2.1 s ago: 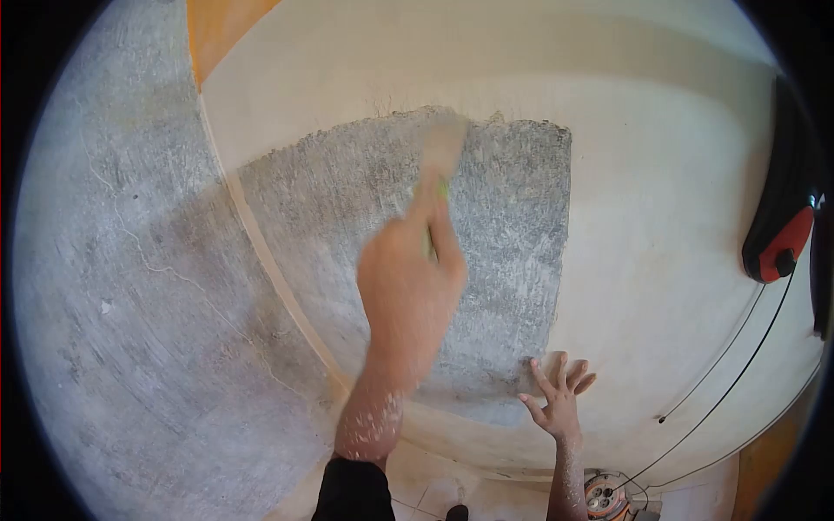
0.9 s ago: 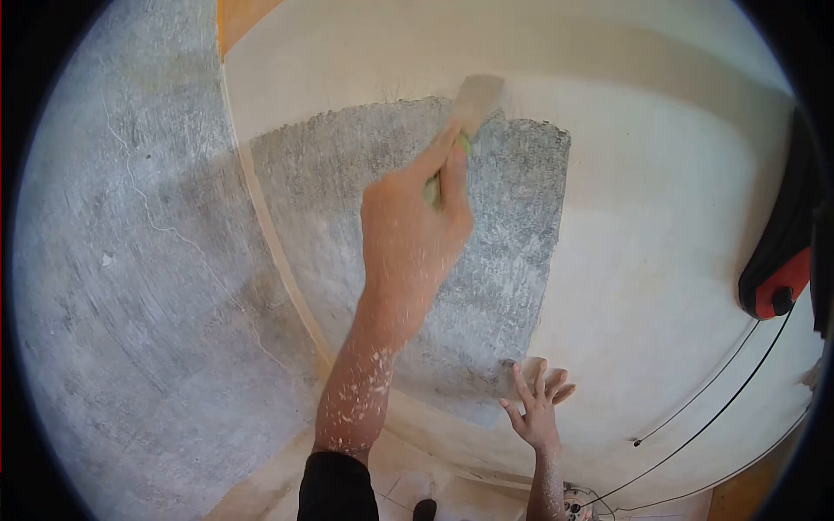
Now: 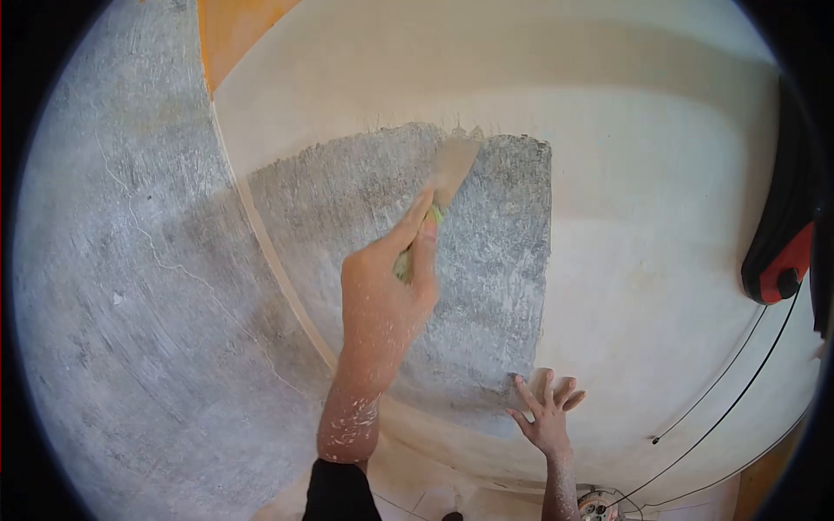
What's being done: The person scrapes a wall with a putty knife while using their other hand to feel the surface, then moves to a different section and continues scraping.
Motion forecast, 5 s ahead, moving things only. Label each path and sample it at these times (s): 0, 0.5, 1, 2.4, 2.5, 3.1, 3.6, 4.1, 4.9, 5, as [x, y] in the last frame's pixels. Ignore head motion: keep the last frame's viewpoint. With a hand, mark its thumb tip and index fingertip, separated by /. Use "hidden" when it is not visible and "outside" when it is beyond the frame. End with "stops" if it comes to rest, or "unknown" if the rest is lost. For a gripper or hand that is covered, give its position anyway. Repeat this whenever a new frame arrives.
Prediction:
putty knife with green handle: [434, 207] [435, 206] [436, 204] [423, 200] [427, 186] [428, 190] [419, 152] [469, 277] [450, 196] [445, 210]
left hand: [434, 227]/[427, 201] [433, 231]/[427, 205] [435, 213]/[423, 195] [418, 217]/[413, 185] [430, 210]/[423, 180] [436, 226]/[428, 202] [440, 194]/[431, 182] [472, 296]/[458, 267] [447, 221]/[439, 198] [444, 224]/[440, 204]

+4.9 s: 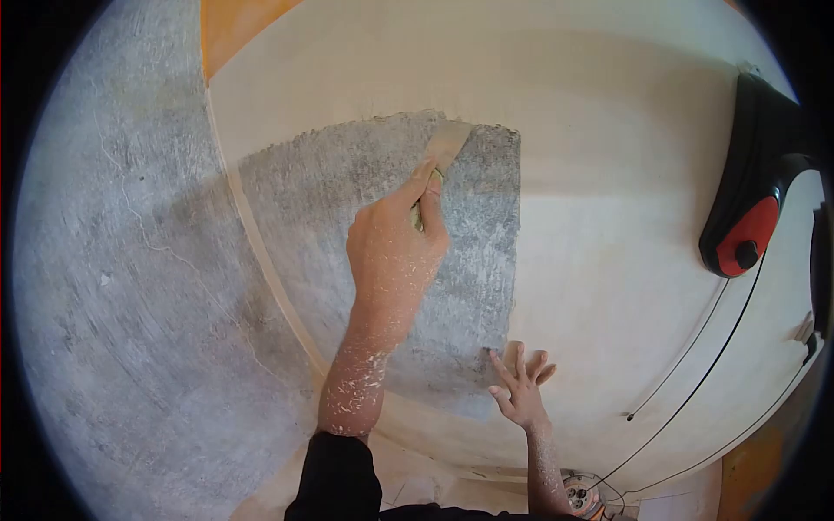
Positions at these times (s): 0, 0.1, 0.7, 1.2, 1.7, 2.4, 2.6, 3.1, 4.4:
putty knife with green handle: [434, 171] [430, 184] [433, 162] [432, 125] [426, 136] [401, 139] [405, 220] [450, 253] [445, 176]
left hand: [431, 190]/[425, 173] [429, 194]/[425, 179] [426, 186]/[424, 166] [432, 147]/[427, 132] [427, 157]/[419, 133] [396, 166]/[399, 150] [399, 242]/[397, 211] [440, 262]/[462, 278] [426, 177]/[438, 205]

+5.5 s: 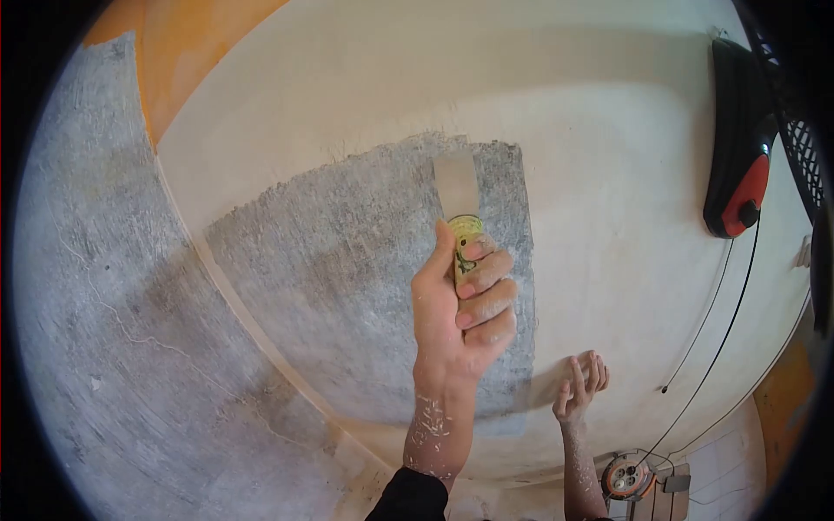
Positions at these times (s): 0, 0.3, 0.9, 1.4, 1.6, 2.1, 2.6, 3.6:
putty knife with green handle: [464, 221] [462, 207] [444, 200] [457, 212] [450, 197] [450, 278] [471, 314] [500, 254]
left hand: [436, 215]/[462, 248] [437, 204]/[462, 235] [418, 205]/[438, 235] [438, 212]/[463, 242] [434, 200]/[461, 226] [435, 274]/[453, 305] [451, 316]/[491, 337] [369, 382]/[380, 391]

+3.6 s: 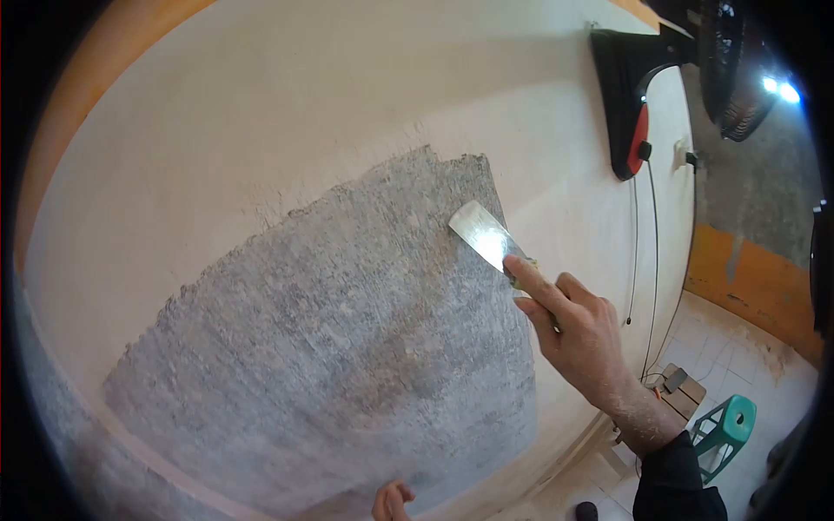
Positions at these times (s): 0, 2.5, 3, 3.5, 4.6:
putty knife with green handle: [513, 264] hidden hidden [496, 228] [468, 222]

